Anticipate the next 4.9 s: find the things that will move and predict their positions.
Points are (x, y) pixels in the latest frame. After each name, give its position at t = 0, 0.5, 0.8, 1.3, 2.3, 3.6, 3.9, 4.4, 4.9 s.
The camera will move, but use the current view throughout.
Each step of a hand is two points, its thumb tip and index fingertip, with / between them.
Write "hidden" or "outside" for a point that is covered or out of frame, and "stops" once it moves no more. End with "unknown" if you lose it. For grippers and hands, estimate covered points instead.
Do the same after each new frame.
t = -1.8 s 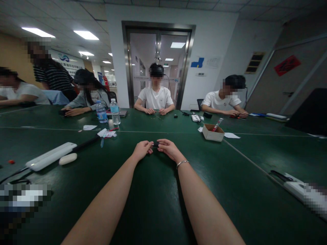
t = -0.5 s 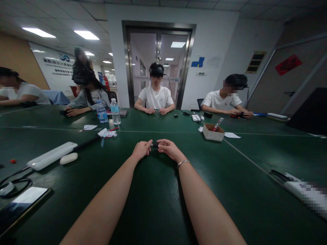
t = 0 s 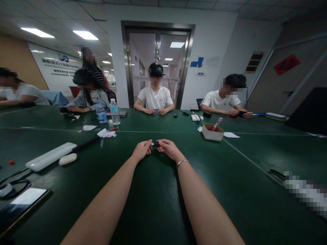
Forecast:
left hand: (152, 141)/(152, 149) (153, 143)/(153, 149) (154, 143)/(152, 150) (153, 143)/(151, 150) (153, 143)/(152, 149) (152, 143)/(153, 144) (152, 143)/(154, 144) (153, 143)/(152, 143) (154, 146)/(156, 144)
right hand: (158, 143)/(158, 142) (159, 142)/(158, 142) (159, 142)/(158, 143) (158, 143)/(157, 142) (158, 144)/(158, 142) (157, 144)/(158, 142) (157, 144)/(158, 142) (151, 150)/(153, 148) (152, 150)/(152, 149)

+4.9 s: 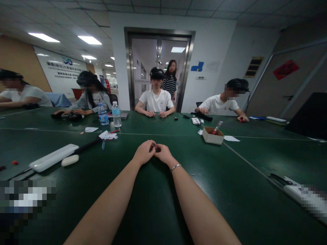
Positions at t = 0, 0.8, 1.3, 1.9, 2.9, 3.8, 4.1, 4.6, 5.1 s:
right hand: (153, 153)/(153, 151) (154, 149)/(154, 145) (155, 145)/(156, 146) (155, 145)/(155, 147) (155, 145)/(155, 147) (155, 144)/(155, 148) (155, 144)/(155, 147) (156, 144)/(156, 147) (155, 147)/(156, 143)

